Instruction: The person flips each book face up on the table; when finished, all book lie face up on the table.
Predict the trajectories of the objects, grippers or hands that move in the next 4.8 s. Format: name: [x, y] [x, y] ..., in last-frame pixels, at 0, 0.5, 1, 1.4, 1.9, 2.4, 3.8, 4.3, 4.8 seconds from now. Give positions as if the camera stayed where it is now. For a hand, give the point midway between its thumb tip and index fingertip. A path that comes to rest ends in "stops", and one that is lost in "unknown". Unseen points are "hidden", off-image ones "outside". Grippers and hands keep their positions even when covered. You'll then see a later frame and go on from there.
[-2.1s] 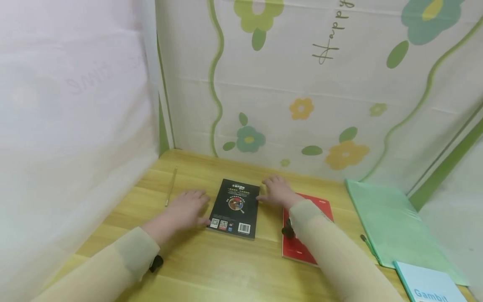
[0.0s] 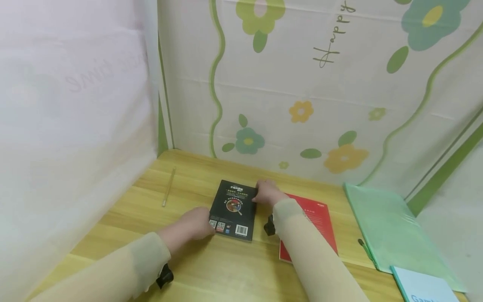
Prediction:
black illustrated book: [233, 210] [233, 209] [233, 209] [233, 210] [233, 210] [233, 211] [237, 205] [239, 204] [239, 202]
left hand: [212, 230] [206, 221] [208, 224] [208, 225] [207, 225] [207, 224] [208, 223] [211, 227] [213, 228]
right hand: [254, 195] [255, 195] [255, 195] [255, 195] [255, 196] [260, 194] [260, 180] [261, 176] [258, 172]

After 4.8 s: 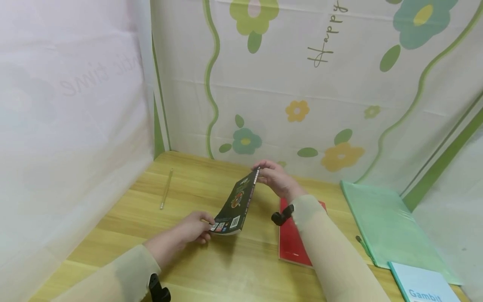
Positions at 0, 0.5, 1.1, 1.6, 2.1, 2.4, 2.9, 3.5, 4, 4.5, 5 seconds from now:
left hand: [211, 229] [218, 237] [221, 238] [226, 227] [227, 229] [229, 232] [236, 244] [239, 246] [244, 247] [247, 244] [244, 239]
right hand: [255, 172] [257, 171] [253, 170] [255, 168] [254, 165] [253, 165] [250, 167] [246, 171] [241, 170] [233, 172] [231, 171]

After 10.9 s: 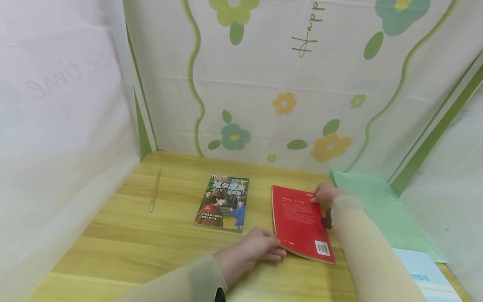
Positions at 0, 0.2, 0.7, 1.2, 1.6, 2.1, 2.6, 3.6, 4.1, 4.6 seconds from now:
red book: [300, 222] [300, 222] [301, 223] [299, 221] [297, 220] [297, 219] [297, 216] [298, 210] stops
left hand: [281, 244] [281, 245] [279, 248] [277, 247] [274, 245] [271, 244] [269, 243] [269, 241] [270, 243] [267, 238]
right hand: [314, 200] [315, 200] [316, 197] [316, 190] [316, 188] [315, 185] [315, 178] [316, 171] [316, 170] [316, 166]

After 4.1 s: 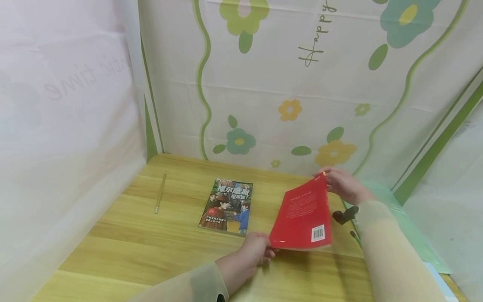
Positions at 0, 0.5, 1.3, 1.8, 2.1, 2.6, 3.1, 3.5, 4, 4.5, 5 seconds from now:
left hand: [273, 247] [271, 242] [282, 250] [286, 254] [288, 253] [292, 248] [300, 254] [299, 253] [311, 259] [317, 261] [322, 265]
right hand: [320, 176] [320, 172] [320, 168] [317, 166] [316, 166] [317, 165] [311, 167] [302, 166] [295, 171] [287, 177] [279, 182]

